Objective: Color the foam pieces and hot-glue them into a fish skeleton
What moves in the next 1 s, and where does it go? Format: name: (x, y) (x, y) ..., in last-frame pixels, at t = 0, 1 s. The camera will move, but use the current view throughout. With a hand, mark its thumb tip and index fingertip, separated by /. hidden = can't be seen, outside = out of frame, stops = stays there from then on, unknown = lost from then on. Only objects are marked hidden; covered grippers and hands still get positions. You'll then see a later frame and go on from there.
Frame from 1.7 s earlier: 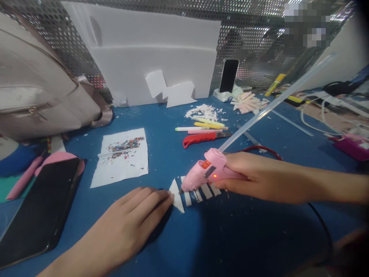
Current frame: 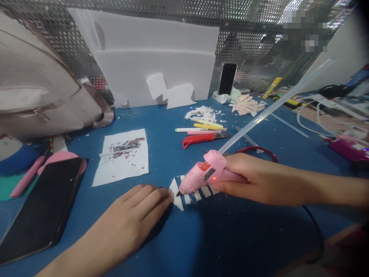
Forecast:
pink hot glue gun: (206, 171) (206, 161)
right hand: (216, 189)/(207, 189) (213, 179)/(227, 182)

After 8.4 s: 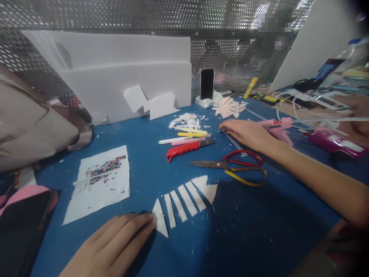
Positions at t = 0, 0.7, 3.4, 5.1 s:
dark blue-grey pen: (235, 143) (235, 143) (229, 140) (228, 140)
left hand: outside/(153, 227) outside/(154, 226) outside/(155, 226) (139, 264)/(157, 225)
right hand: (227, 132)/(220, 131) (224, 134)/(221, 132) (219, 138)/(210, 137) (217, 141)/(215, 145)

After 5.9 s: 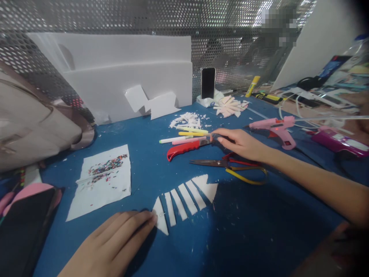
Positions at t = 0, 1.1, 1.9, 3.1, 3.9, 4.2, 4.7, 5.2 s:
dark blue-grey pen: (229, 139) (230, 138) (230, 140) (233, 129) (239, 143) (245, 145) (252, 150) (252, 150)
left hand: (142, 275)/(157, 222) (141, 264)/(156, 223) (133, 245)/(157, 223) (136, 243)/(158, 224) (133, 241)/(156, 224) stops
right hand: (219, 140)/(210, 138) (220, 142)/(215, 144) (216, 147)/(216, 149) (222, 137)/(224, 138) (237, 143)/(229, 140) (246, 146)/(241, 146) (217, 137)/(217, 134) (211, 126)/(211, 122)

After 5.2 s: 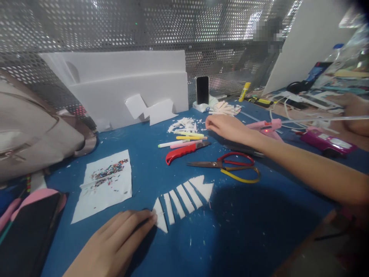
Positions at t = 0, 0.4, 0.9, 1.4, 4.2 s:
right hand: (206, 130)/(206, 126) (216, 118)/(205, 116) (232, 105)/(219, 103) (220, 120)/(222, 117) (218, 126)/(218, 122)

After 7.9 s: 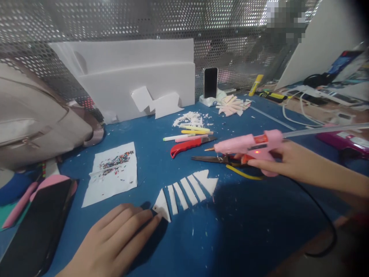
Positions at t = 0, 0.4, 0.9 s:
pink hot glue gun: (255, 146) (208, 138) (221, 134)
left hand: (138, 232)/(159, 219) (142, 248)/(160, 222) (147, 248)/(161, 221)
right hand: (247, 162)/(260, 169) (208, 152)/(211, 151) (223, 146)/(221, 143)

